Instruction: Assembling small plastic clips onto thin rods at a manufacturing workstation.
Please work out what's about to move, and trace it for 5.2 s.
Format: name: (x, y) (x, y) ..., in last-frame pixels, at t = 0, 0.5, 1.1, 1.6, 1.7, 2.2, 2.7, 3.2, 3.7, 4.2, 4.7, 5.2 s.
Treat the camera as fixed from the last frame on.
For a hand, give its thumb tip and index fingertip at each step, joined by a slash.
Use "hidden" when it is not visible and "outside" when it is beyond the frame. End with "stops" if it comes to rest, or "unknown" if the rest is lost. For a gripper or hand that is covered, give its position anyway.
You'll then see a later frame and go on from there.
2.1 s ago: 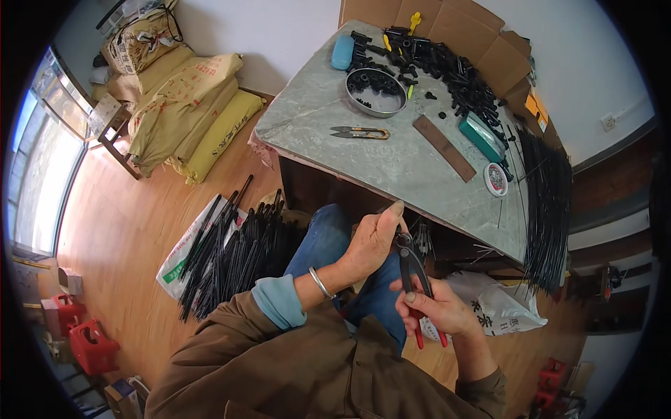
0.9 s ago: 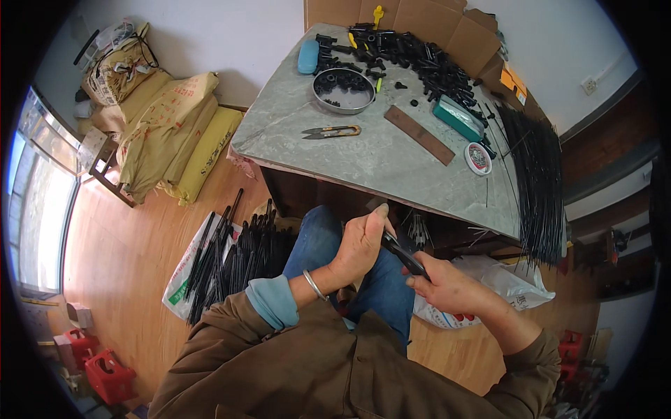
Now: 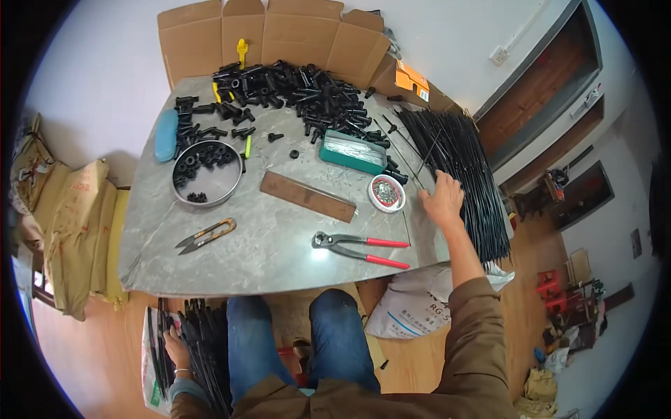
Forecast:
bundle of thin black hinged rods: (428, 173) (433, 179) (437, 156) (380, 145) (347, 161) (280, 75) (306, 150) (312, 170) (342, 248) (310, 256) (341, 235) (335, 267)
left hand: (174, 329)/(171, 330) (203, 325)/(197, 322) (215, 323)/(212, 318) (419, 207)/(427, 211) (397, 175)/(400, 189) (331, 66)/(329, 96) (303, 81)/(317, 100) (338, 150)/(344, 142) (354, 289)/(363, 272) (321, 283)/(331, 278) (330, 265)/(303, 210) (346, 286)/(344, 203)
right hand: (418, 194)/(429, 181) (431, 183)/(437, 184) (441, 167)/(447, 171) (414, 189)/(417, 186) (382, 227)/(383, 222) (271, 201)/(273, 205) (300, 257)/(296, 249) (354, 254)/(356, 233) (308, 262)/(299, 215) (340, 200)/(321, 162) (348, 198)/(328, 198) (329, 254)/(313, 247)

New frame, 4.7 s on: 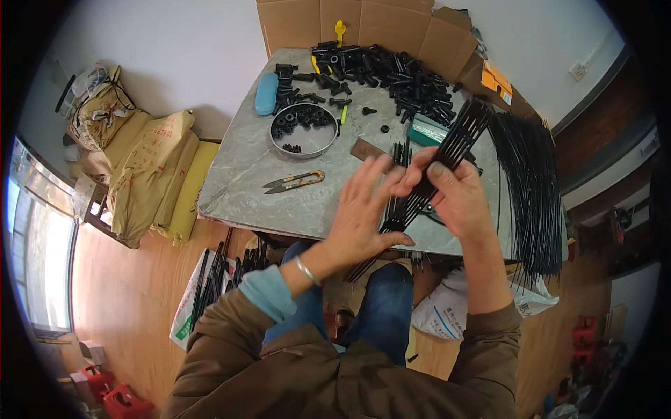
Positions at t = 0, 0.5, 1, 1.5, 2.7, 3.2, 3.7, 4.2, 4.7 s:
bundle of thin black hinged rods: (417, 199) (408, 221) (383, 210) (381, 210) (380, 218) (401, 204) (394, 206) (399, 208) (402, 211)
thin silver wire: hidden hidden hidden hidden hidden (426, 129) (444, 148) (435, 179) (438, 181)
left hand: (400, 229)/(387, 173) (416, 235)/(427, 167) (411, 201)/(420, 192) (405, 201)/(408, 199) (412, 214)/(423, 204) (408, 204)/(421, 192) (410, 193)/(419, 179) (414, 192)/(424, 185) (420, 197)/(430, 189)
right hand: (430, 164)/(413, 161) (406, 208)/(393, 201) (395, 188)/(407, 172) (393, 178)/(412, 157) (363, 160)/(375, 134) (429, 133)/(431, 132) (455, 153)/(452, 154) (447, 186)/(448, 182) (455, 188)/(456, 183)

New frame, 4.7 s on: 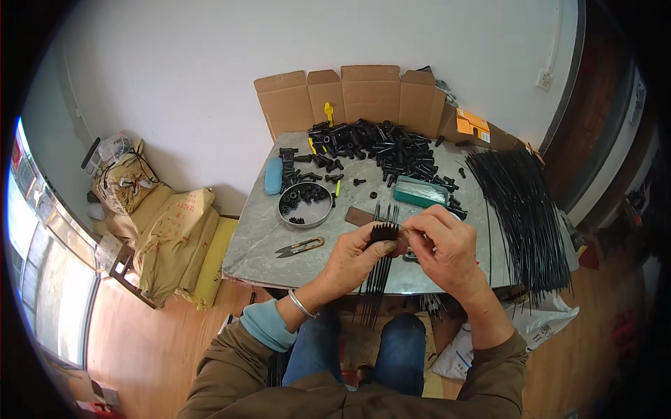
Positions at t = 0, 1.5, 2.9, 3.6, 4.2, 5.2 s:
bundle of thin black hinged rods: (379, 257) (381, 262) (384, 262) (384, 266) (390, 272) (379, 272)
thin silver wire: (398, 227) (391, 234) (394, 232) (406, 214) (413, 204) (396, 259)
left hand: (390, 244)/(399, 236) (399, 254)/(409, 240) (402, 255)/(408, 244) (404, 257)/(409, 245) (392, 295)/(391, 249) (376, 316)/(381, 269)
right hand: (415, 230)/(412, 226) (395, 239)/(408, 230) (401, 234)/(411, 229) (378, 237)/(392, 224) (441, 157)/(431, 159) (409, 226)/(405, 217)

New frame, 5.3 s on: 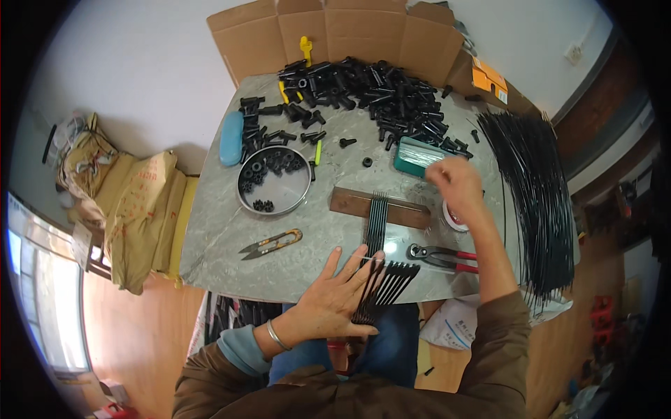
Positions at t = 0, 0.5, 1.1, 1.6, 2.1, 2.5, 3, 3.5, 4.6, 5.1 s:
bundle of thin black hinged rods: (374, 272) (365, 272) stops
thin silver wire: (398, 265) (366, 293) (352, 293) (329, 286) (325, 285) (321, 284) (322, 283) (322, 282) (325, 285) (344, 280)
thin silver wire: hidden (434, 156) (396, 198) (396, 199) (396, 198) (395, 199) (395, 198) (393, 197) (379, 194) (371, 193)
right hand: (430, 179)/(428, 171) (445, 160)/(449, 160) (425, 209)/(419, 206) (425, 210)/(418, 206) (426, 210)/(419, 207) (424, 211)/(416, 208) (425, 211)/(418, 207) (421, 209)/(415, 208) (402, 201)/(400, 200) (392, 198)/(393, 195)

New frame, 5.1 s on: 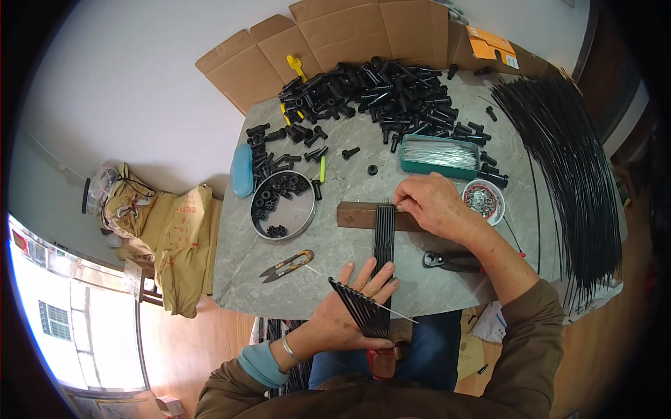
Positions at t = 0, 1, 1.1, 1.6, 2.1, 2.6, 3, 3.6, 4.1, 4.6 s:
bundle of thin black hinged rods: (380, 285) (381, 286) (384, 287) (385, 290) (392, 292) stops
thin silver wire: (361, 294) (377, 284) (392, 290) (396, 300) (413, 293) (416, 294) (411, 296) (414, 295) (417, 292) (421, 290)
right hand: (403, 203)/(404, 200) (422, 164)/(425, 162) (445, 152)/(448, 152) (429, 180)/(431, 178) (423, 204)/(419, 201) (419, 200)/(417, 197) (449, 146)/(453, 143) (422, 204)/(418, 201) (419, 205)/(415, 202) (412, 204)/(412, 198)

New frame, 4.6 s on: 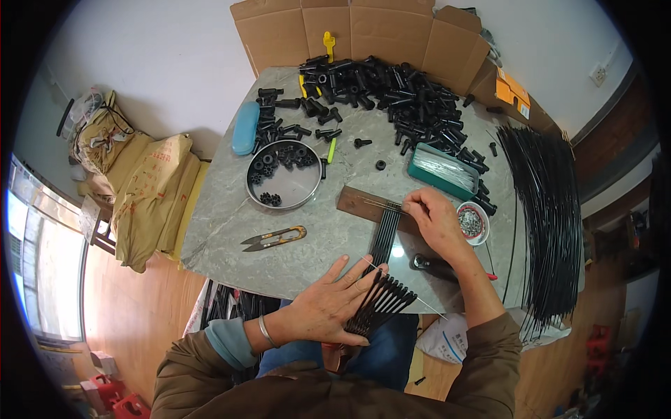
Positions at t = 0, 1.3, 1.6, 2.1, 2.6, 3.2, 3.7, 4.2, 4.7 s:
bundle of thin black hinged rods: (379, 283) (283, 294) (337, 357) (400, 297) (350, 318) (352, 381) (355, 381) (361, 377) (369, 363)
thin silver wire: (389, 208) hidden hidden hidden (354, 309) (379, 326) (378, 324) hidden hidden
thin silver wire: (385, 203) hidden hidden hidden (356, 303) (383, 321) (381, 320) hidden hidden
left hand: (369, 341)/(383, 283) (229, 284)/(231, 272) (338, 365)/(339, 348) (388, 329)/(392, 329) (357, 339)/(365, 334) (380, 343)/(389, 345) (377, 349)/(390, 336) (380, 350)/(391, 339) (339, 128)/(337, 123)
right hand: (411, 207)/(412, 201) (341, 344)/(331, 341) (364, 365)/(363, 360) (340, 362)/(329, 338) (328, 380)/(328, 374) outside (405, 346)/(405, 341) (362, 360)/(358, 342) (377, 337)/(367, 330)

